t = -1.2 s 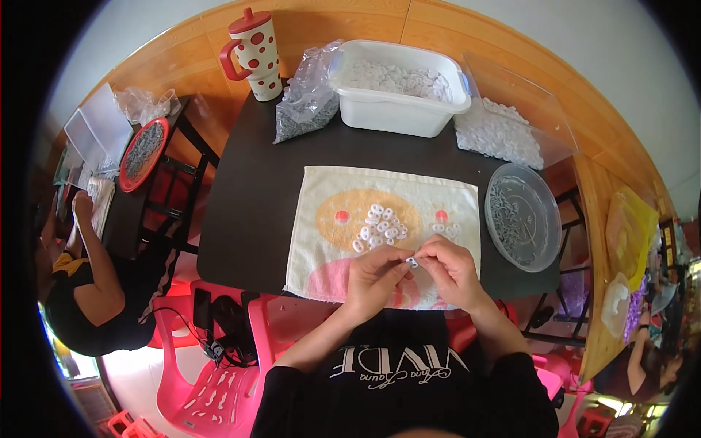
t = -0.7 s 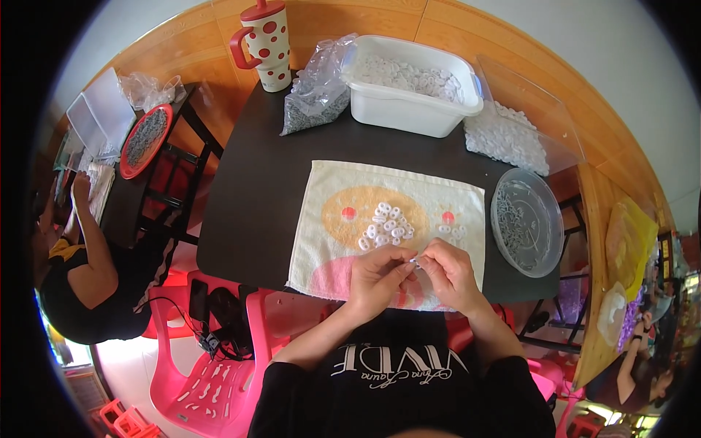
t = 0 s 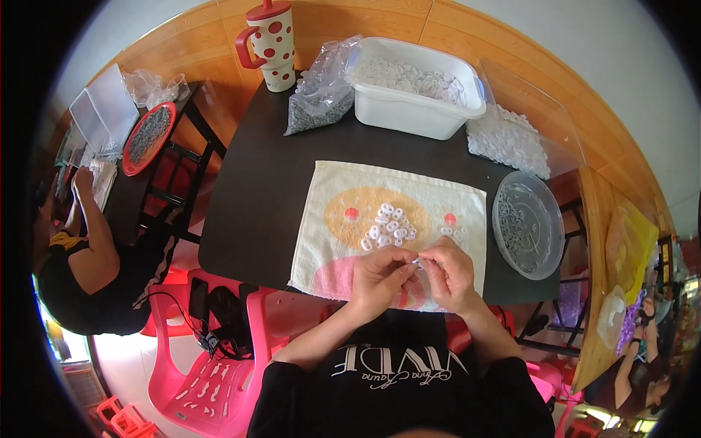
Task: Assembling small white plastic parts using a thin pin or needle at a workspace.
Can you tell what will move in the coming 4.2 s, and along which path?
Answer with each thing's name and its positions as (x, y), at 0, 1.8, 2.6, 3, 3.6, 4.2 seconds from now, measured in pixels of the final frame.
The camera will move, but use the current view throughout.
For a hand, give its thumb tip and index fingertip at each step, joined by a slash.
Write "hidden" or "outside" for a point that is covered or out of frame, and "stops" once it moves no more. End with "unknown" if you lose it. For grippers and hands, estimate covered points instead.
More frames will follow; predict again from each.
right hand: (424, 259)/(423, 253) (452, 265)/(443, 256) (433, 254)/(429, 246) (433, 254)/(430, 248) (429, 260)/(424, 253) (420, 274)/(420, 254)

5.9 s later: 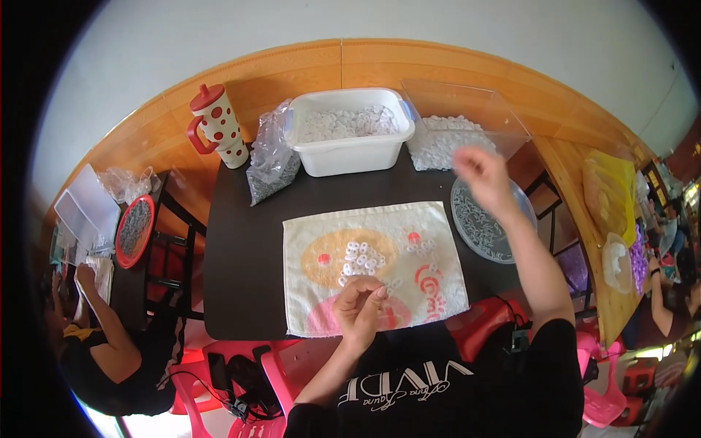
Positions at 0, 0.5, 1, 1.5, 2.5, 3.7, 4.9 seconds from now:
small white plastic insert: hidden hidden hidden (386, 291) (406, 306) (394, 274) (389, 278)
left hand: (383, 290)/(379, 288) (381, 293)/(376, 290) (386, 292)/(387, 281) (385, 297)/(383, 284) (405, 306)/(404, 301) (387, 276)/(392, 270) (386, 281)/(385, 270)
right hand: (459, 167)/(456, 160) (412, 267)/(410, 261) (404, 292)/(401, 285) (491, 190)/(488, 185) (433, 273)/(431, 271) (417, 271)/(415, 271) (408, 271)/(402, 264)

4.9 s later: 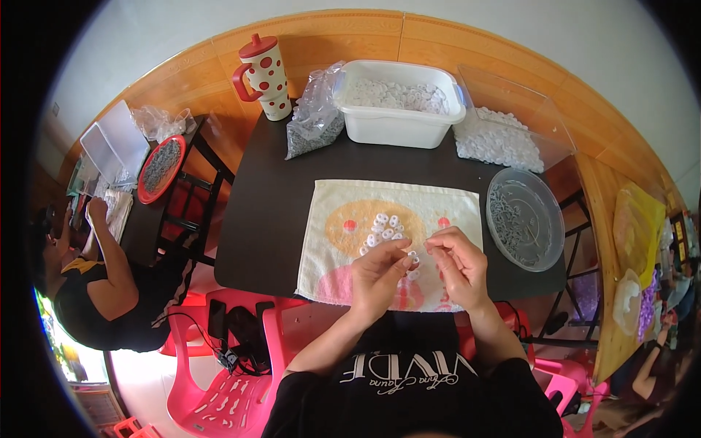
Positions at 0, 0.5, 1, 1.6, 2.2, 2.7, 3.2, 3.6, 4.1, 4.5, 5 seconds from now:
small white plastic insert: (413, 256) (418, 265) (417, 260) (398, 250) (417, 266) (417, 266) (415, 263) (419, 267) (421, 274) (420, 279) (419, 289)
white oval two-hole plastic shell: hidden hidden hidden hidden (427, 251) (422, 254) (418, 258) (419, 261) (421, 268) (420, 274) (419, 285)
left hand: (409, 259)/(410, 247) (411, 264)/(414, 255) (416, 267)/(417, 256) (393, 253)/(394, 240) (410, 269)/(414, 256) (412, 274)/(415, 250) (410, 271)/(412, 250) (411, 274)/(411, 253) (413, 282)/(413, 260) (416, 288)/(416, 270) (418, 293)/(417, 283)
right hand: (433, 254)/(429, 245) (426, 254)/(424, 250) (431, 252)/(425, 241) (430, 268)/(424, 260) (431, 254)/(427, 246) (428, 257)/(424, 252) (423, 268)/(420, 253) (423, 274)/(421, 253) (424, 279)/(423, 257) (424, 282)/(423, 265) (428, 288)/(425, 275)

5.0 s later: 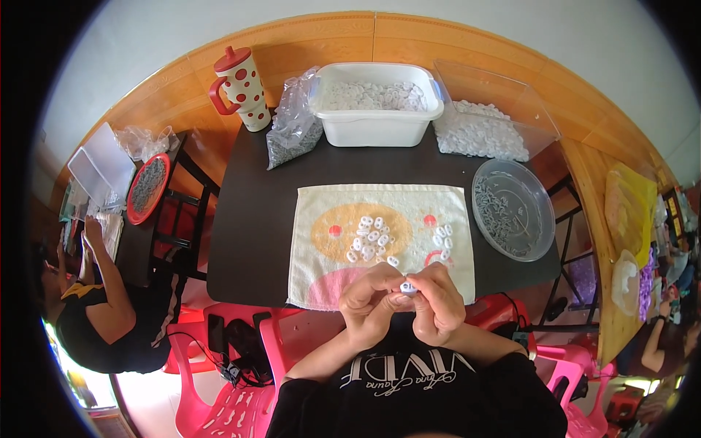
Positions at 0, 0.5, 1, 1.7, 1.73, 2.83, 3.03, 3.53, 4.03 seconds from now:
small white plastic insert: (407, 290) (501, 126) hidden hidden hidden hidden hidden hidden hidden
white oval two-hole plastic shell: (407, 287) (501, 123) hidden hidden hidden hidden hidden hidden hidden
left hand: (408, 294)/(406, 285) (387, 278)/(382, 255) (387, 284)/(387, 273) (388, 276)/(388, 266) (388, 274)/(388, 264) (394, 278)/(399, 273) (395, 276)/(398, 271) (399, 271)/(402, 265) (403, 268)/(405, 264)
right hand: (417, 289)/(412, 276) (504, 141)/(505, 128) (427, 253)/(416, 243) (406, 243)/(403, 239) (408, 245)/(405, 242) (519, 231)/(517, 226) (522, 232)/(519, 225) (423, 257)/(419, 254) (408, 258)/(410, 257)

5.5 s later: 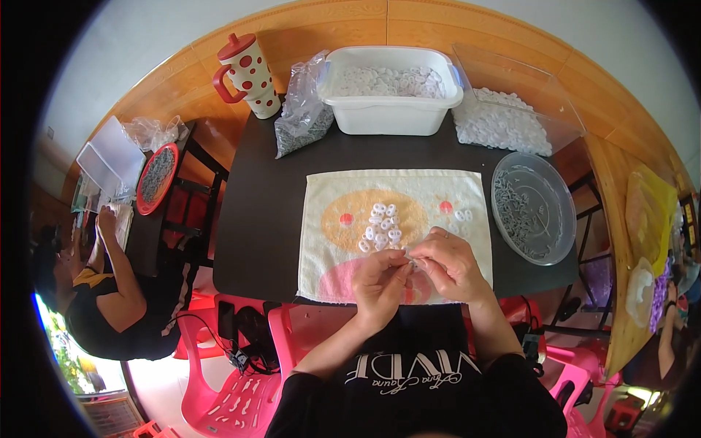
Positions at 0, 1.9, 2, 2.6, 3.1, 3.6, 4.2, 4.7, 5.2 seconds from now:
small white plastic insert: (410, 258) (411, 261) (411, 261) (411, 262) (413, 266) (412, 269) (408, 272) (407, 269) (428, 272)
white oval two-hole plastic shell: hidden (417, 248) (417, 248) (412, 257) (413, 262) (412, 264) (409, 268) (408, 266) (429, 270)
left hand: (406, 269)/(400, 253) (408, 268)/(405, 244) (409, 268)/(406, 245) (410, 270)/(407, 245) (411, 274)/(408, 252) (409, 279)/(405, 258) (408, 276)/(405, 266) (406, 271)/(405, 263) (417, 278)/(416, 252)
right hand: (422, 259)/(415, 253) (421, 248)/(420, 245) (422, 248)/(421, 245) (420, 258)/(418, 254) (416, 273)/(416, 257) (417, 272)/(414, 259) (417, 270)/(414, 263) (418, 269)/(415, 262) (441, 271)/(436, 264)

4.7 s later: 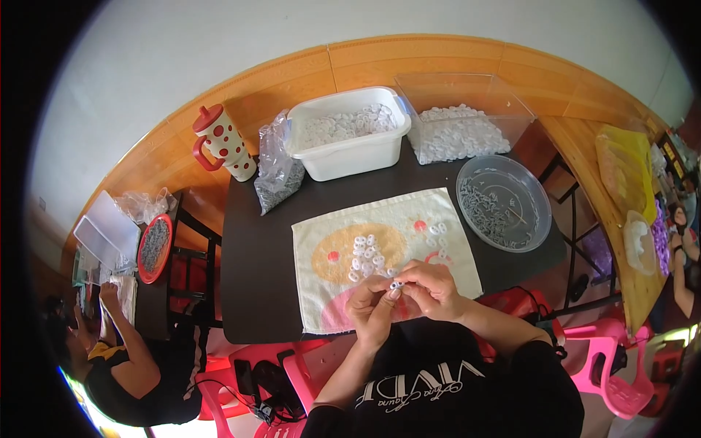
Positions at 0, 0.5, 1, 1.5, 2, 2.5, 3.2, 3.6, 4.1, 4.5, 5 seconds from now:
small white plastic insert: (395, 288) (415, 286) hidden hidden hidden hidden hidden hidden hidden hidden hidden
white oval two-hole plastic shell: (395, 285) (415, 284) hidden hidden hidden hidden hidden hidden hidden hidden hidden
left hand: (396, 290)/(393, 283) (408, 294)/(401, 272) (398, 287)/(392, 269) (374, 282)/(360, 264) (374, 283)/(364, 265) (375, 283)/(365, 265) (378, 282)/(369, 265) stops
right hand: (405, 286)/(400, 280) (426, 282)/(420, 277) (440, 174)/(436, 167) (389, 276)/(385, 269) (390, 268)/(387, 264) (389, 269)/(383, 264) (506, 202)/(500, 195) (508, 212)/(500, 208) (511, 207)/(504, 203) (507, 210)/(500, 206) (456, 241)/(451, 238)

